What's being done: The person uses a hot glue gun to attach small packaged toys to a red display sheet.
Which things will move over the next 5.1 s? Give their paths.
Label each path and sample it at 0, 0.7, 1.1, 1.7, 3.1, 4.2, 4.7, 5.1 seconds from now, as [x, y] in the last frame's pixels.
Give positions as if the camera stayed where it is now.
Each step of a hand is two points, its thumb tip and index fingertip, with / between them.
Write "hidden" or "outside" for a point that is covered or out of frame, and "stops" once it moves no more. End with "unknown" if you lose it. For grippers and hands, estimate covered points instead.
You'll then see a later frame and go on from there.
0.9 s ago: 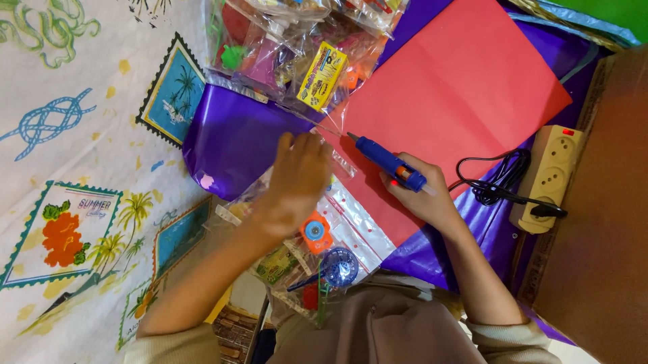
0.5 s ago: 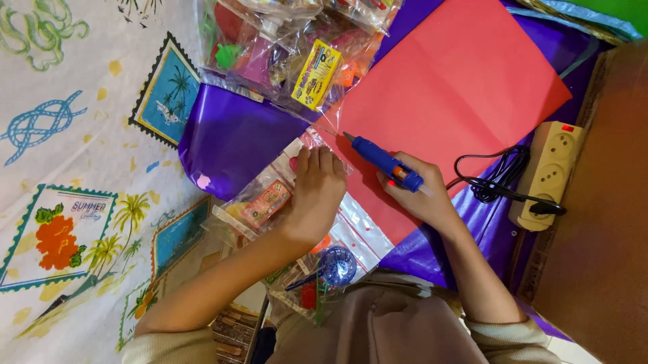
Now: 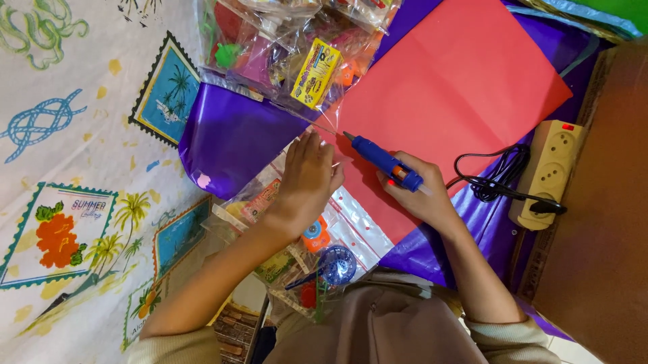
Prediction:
blue hot glue gun: [386, 163] [368, 169] [361, 159] [359, 158] [361, 159] [364, 158] [406, 162] [402, 167]
clear toy packet with red card: [271, 194] [258, 195] [255, 195] [257, 194] [255, 195] [254, 192] [268, 192] [270, 194]
left hand: [340, 162]/[329, 155] [317, 127]/[317, 141] [308, 118]/[312, 135] [307, 116]/[310, 132] [305, 114]/[309, 132] [321, 137]/[307, 127] [343, 165]/[320, 135] [350, 175]/[326, 141]
right hand: [382, 182]/[386, 174] [370, 187]/[378, 171] [362, 177]/[371, 158] [361, 177]/[369, 155] [362, 178]/[371, 159] [375, 179]/[384, 164] [395, 184]/[405, 175] [402, 184]/[411, 181]

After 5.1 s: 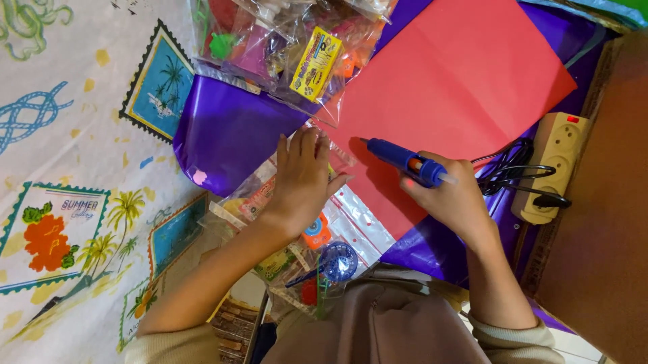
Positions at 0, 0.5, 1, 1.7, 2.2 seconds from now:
blue hot glue gun: [404, 162] [400, 163] [399, 165] [365, 170] [363, 170]
left hand: [351, 171]/[326, 136] [353, 175]/[328, 142] [343, 150]/[329, 144] [327, 133]/[324, 141] [329, 135]/[322, 141]
right hand: [404, 179]/[413, 176] [398, 180]/[406, 171] [399, 184]/[405, 176] [371, 191]/[375, 170] [369, 192]/[374, 171]

